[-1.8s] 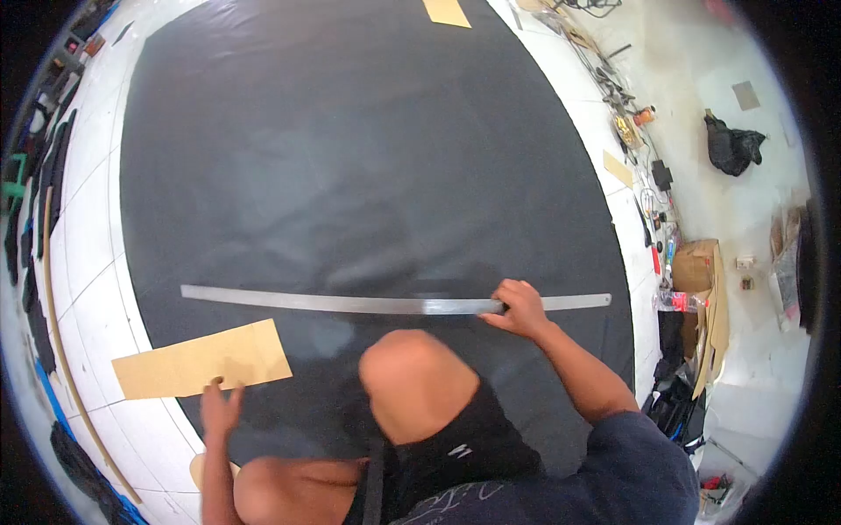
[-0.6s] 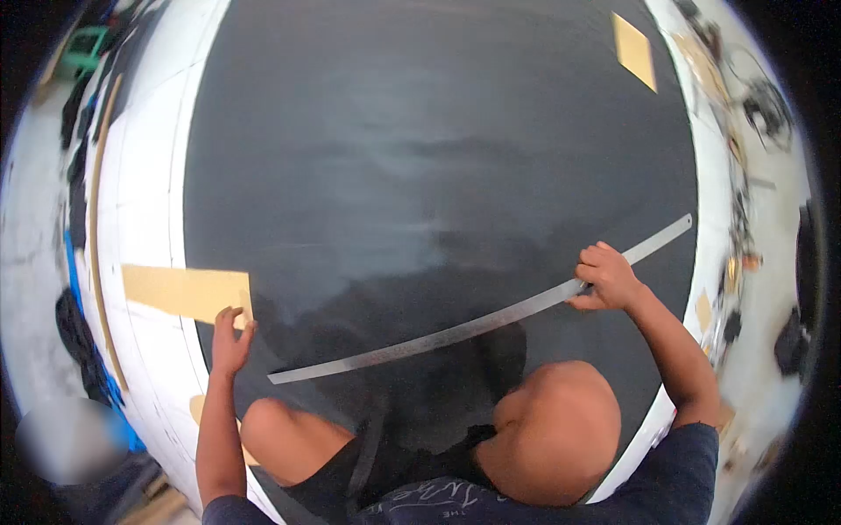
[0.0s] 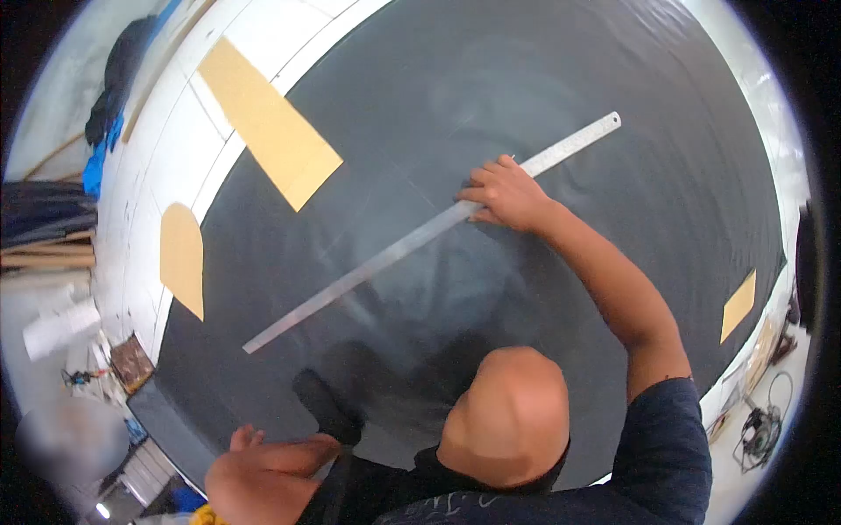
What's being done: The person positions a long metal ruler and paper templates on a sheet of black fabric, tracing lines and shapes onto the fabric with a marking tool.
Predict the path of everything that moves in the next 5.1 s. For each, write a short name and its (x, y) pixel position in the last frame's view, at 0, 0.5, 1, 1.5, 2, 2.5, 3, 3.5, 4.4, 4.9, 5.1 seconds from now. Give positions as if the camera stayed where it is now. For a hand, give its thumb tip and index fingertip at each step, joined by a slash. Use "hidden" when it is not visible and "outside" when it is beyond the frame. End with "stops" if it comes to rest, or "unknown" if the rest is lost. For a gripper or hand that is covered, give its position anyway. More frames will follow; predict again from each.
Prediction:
long metal ruler: (428, 231) (389, 231) (337, 271) (359, 258) (393, 225) (398, 215) (399, 214) (395, 217) (357, 267) (322, 281) (339, 261)
left hand: (262, 436)/(253, 430) (276, 372)/(257, 359) (281, 352)/(257, 343) (268, 370)/(249, 364) (271, 366)/(250, 362) stops
right hand: (478, 218)/(464, 196) (449, 205)/(455, 175) (457, 199)/(466, 163) (448, 212)/(458, 172) (446, 209)/(456, 167) (442, 208)/(450, 166) (444, 209)/(450, 167) (441, 209)/(449, 165) (448, 200)/(440, 164) (445, 206)/(443, 165) (441, 209)/(445, 167)

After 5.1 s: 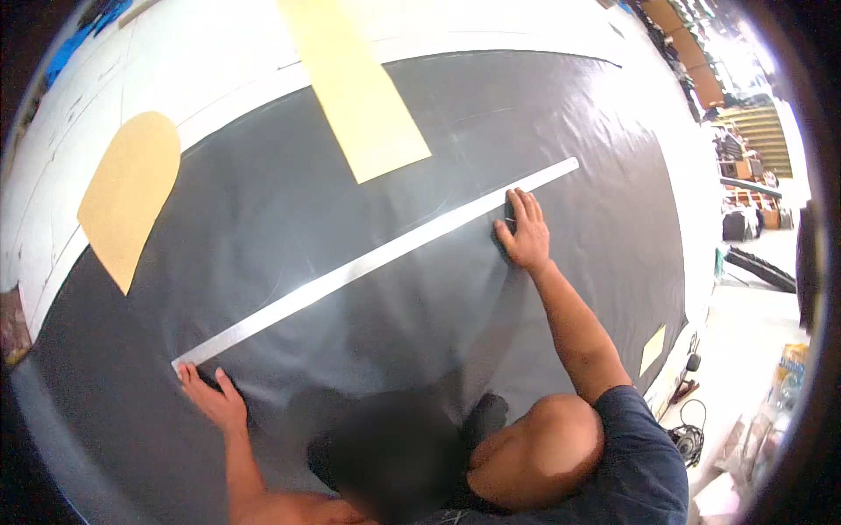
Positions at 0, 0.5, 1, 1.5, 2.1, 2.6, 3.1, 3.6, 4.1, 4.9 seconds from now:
long metal ruler: (401, 244) (432, 231) (394, 247) (350, 272) (323, 284) (306, 294) (299, 301) (297, 302) (318, 289) (401, 241)
thin yellow marking pen: (510, 219) (513, 219) (516, 216) (340, 200) (176, 359) hidden hidden hidden hidden (457, 215)
left hand: (216, 372)/(189, 364) (212, 373)/(185, 364) (216, 372)/(189, 363) (220, 374)/(189, 365) (222, 370)/(188, 363) (225, 375)/(188, 366) (219, 372)/(193, 368) (220, 372)/(190, 366) (222, 372)/(189, 365) (210, 352)/(187, 363)
right hand: (500, 224)/(514, 192) (501, 222)/(515, 193) (504, 222)/(515, 192) (330, 178)/(338, 187) (173, 362)/(172, 356) (168, 371)/(168, 366) (168, 374)/(166, 367) (169, 368)/(162, 358) (220, 337)/(218, 329) (453, 206)/(459, 205)

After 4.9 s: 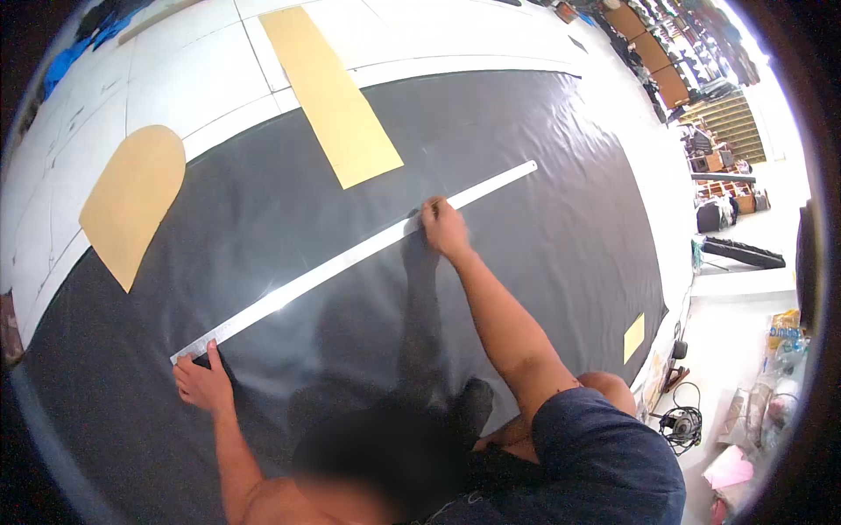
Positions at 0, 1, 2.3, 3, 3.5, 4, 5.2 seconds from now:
long metal ruler: (381, 240) (366, 248) (381, 287) (462, 250) (607, 213) (550, 472) (432, 521)
thin yellow marking pen: (428, 213) (403, 232) (396, 252) (523, 225) (657, 251) (546, 516) hidden
left hand: (209, 345)/(186, 357) (210, 346)/(187, 360) (235, 403)/(221, 393) (230, 367)/(216, 343) (232, 366)/(218, 339) (240, 365)/(224, 339) (483, 479)/(496, 465)
right hand: (425, 205)/(430, 205) (396, 227)/(401, 224) (406, 278)/(399, 252) (514, 231)/(526, 228) (645, 264)/(657, 251) (534, 514)/(542, 513) outside

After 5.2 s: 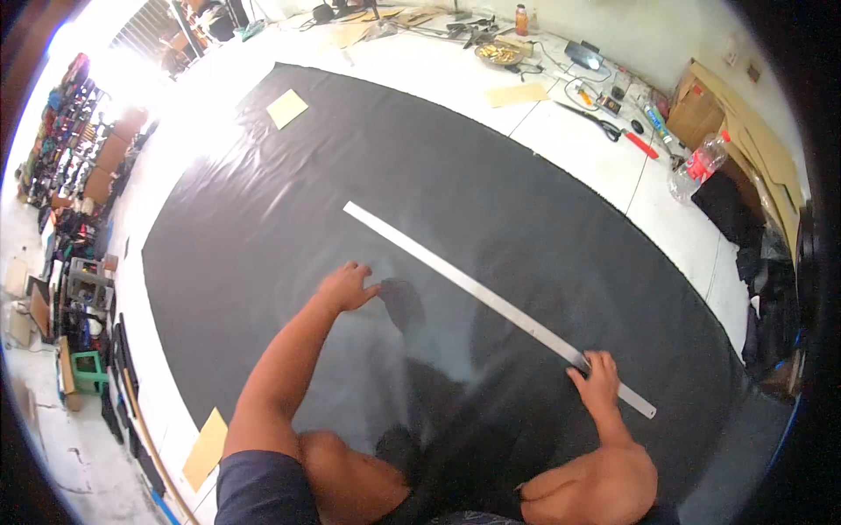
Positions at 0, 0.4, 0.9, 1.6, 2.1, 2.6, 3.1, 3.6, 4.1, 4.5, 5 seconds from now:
long metal ruler: (493, 301) (475, 297) (453, 281) (452, 277) (452, 276) (455, 278) (460, 280) (455, 278) (454, 279) (485, 296) (451, 277)
left hand: (377, 293)/(366, 276) (391, 233)/(370, 214) (378, 224)/(365, 212) stops
right hand: (571, 375)/(587, 355) (590, 405)/(603, 391) (589, 408)/(603, 399) (599, 412)/(614, 403) (597, 406)/(613, 401) (599, 398)/(613, 392) (604, 400)/(615, 395) (598, 399)/(613, 394) (601, 400)/(614, 401) stops

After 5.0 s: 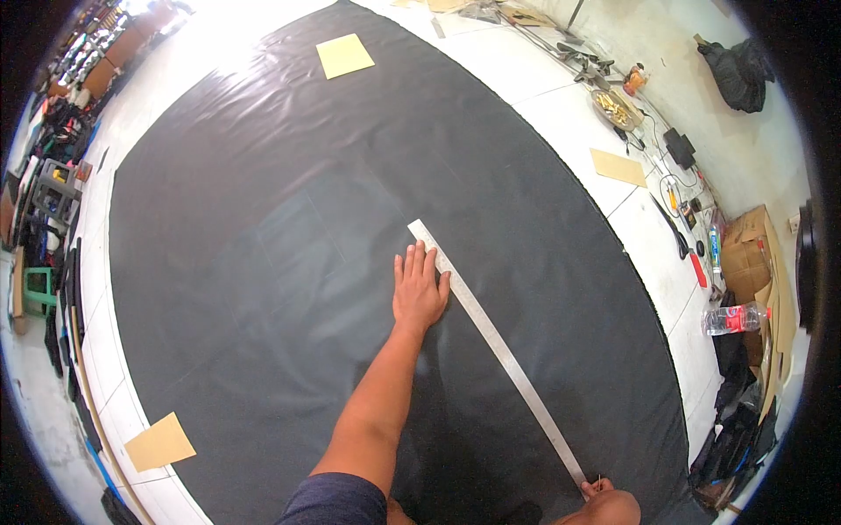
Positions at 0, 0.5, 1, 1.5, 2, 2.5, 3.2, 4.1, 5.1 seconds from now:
long metal ruler: (503, 356) (504, 356) (504, 357) (504, 359) (502, 356) (503, 351) (504, 353) (514, 371) (563, 444)

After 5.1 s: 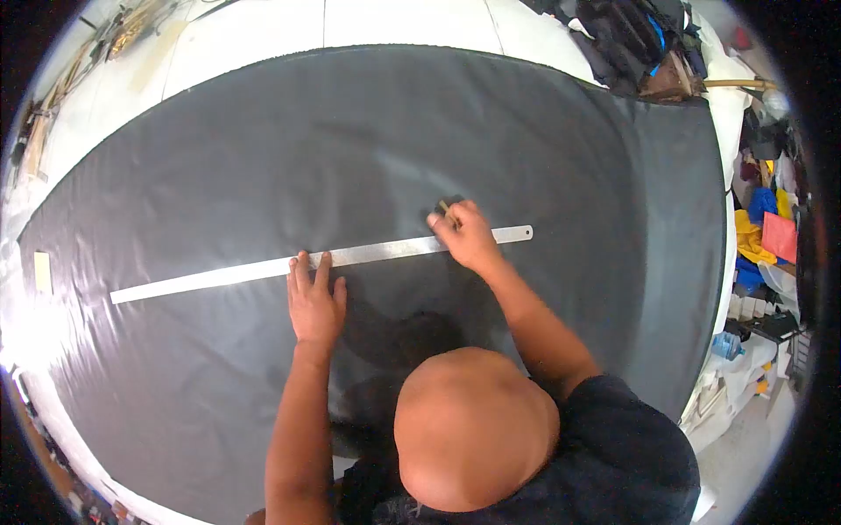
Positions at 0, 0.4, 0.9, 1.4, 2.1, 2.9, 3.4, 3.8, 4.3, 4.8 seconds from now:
long metal ruler: (318, 260) (328, 259) (326, 259) (330, 258) (326, 259) (312, 262) (290, 266) (294, 264) (298, 215) (276, 108)
thin yellow marking pen: (449, 214) (450, 226) (463, 222) (453, 225) (391, 238) (395, 236) (398, 234) (395, 241) hidden hidden
left hand: (339, 280)/(326, 254) (342, 282)/(326, 255) (342, 284)/(325, 255) (342, 287)/(326, 255) (340, 288)/(326, 255) (337, 290)/(323, 256) (281, 314)/(266, 298) (279, 316)/(262, 304) (269, 285)/(247, 278) (207, 169)/(186, 167)
right hand: (427, 229)/(446, 228) (444, 222)/(434, 223) (453, 223)/(448, 222) (440, 229)/(436, 227) (380, 244)/(380, 240) (400, 234)/(393, 228) (394, 265)/(405, 242) (396, 264)/(408, 246) (406, 221)/(411, 196) (371, 108)/(371, 88)

